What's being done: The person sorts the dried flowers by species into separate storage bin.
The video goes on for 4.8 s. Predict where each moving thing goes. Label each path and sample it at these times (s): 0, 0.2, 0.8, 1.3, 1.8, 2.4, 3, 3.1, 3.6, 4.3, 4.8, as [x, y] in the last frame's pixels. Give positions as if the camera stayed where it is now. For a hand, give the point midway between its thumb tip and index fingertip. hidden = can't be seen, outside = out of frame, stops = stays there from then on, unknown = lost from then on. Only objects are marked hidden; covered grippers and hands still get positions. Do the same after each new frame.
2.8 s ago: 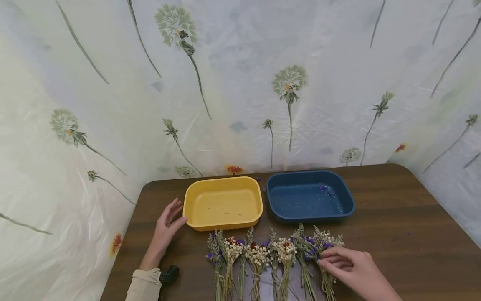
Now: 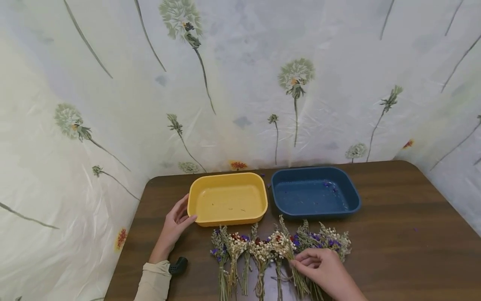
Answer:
white and red dried flower bunch: [288, 256] [287, 253] [279, 238] [272, 224] [259, 210] [238, 196] [222, 195] [221, 196] [217, 197] [219, 205] [218, 206]
right hand: [299, 259] [298, 256] [290, 238] [283, 226] [270, 212] [250, 198] [235, 196] [234, 197] [231, 195] [238, 203] [237, 199]

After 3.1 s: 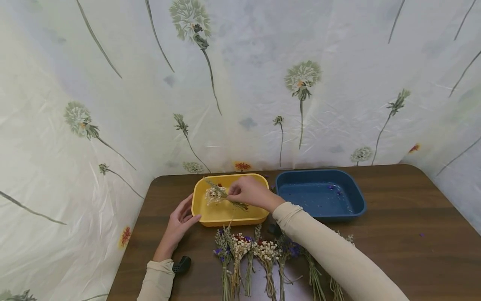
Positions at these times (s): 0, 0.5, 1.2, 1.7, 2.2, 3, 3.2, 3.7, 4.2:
white and red dried flower bunch: [225, 196] [221, 197] [223, 205] stops
right hand: [238, 197] [235, 196] [241, 204] [241, 200] [235, 198] [251, 192] [262, 199] [275, 220] [279, 243]

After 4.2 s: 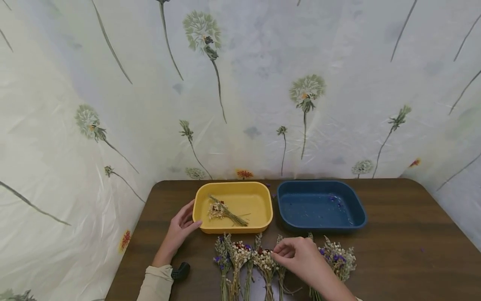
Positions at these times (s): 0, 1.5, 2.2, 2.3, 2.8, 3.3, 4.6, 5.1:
white and red dried flower bunch: [267, 271] [269, 271] [272, 269] [272, 269] [273, 267] [272, 264] [264, 234] [255, 216]
right hand: [280, 252] [279, 279] [283, 278] [283, 277] [284, 274] [285, 267] [278, 238] [267, 221]

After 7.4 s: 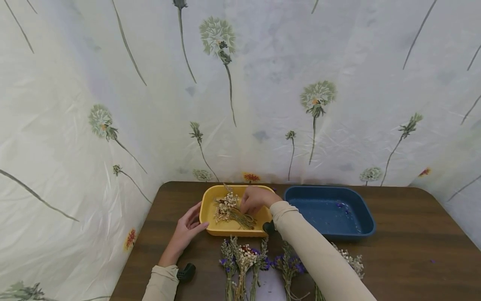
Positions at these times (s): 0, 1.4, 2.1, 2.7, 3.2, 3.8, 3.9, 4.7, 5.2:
white and red dried flower bunch: [243, 270] [243, 270] [243, 270] [243, 270] [242, 270] [243, 269] [243, 268] [244, 263] [246, 257]
right hand: [253, 210] [255, 201] [258, 246] [256, 274] [253, 279] [249, 276] [250, 275] [256, 267] [258, 259]

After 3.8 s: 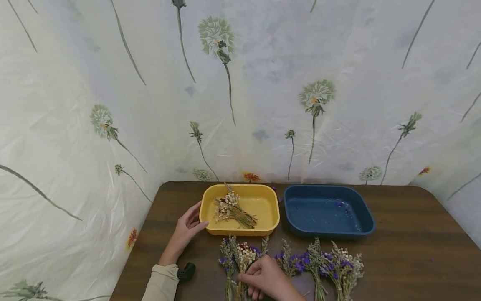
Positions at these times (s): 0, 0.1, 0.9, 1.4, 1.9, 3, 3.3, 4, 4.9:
white and red dried flower bunch: [243, 268] [243, 268] [244, 262] [246, 256] [247, 233] [236, 204] [234, 205] [235, 208] [234, 215]
right hand: [249, 275] [250, 274] [256, 267] [258, 258] [259, 238] [247, 202] [247, 203] [249, 208] [249, 213]

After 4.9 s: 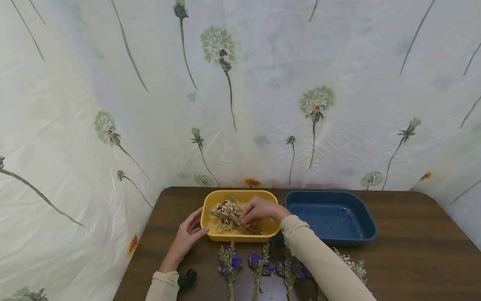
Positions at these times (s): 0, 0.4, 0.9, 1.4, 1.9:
right hand: [250, 218] [251, 216] [263, 202] [290, 201] [318, 215]

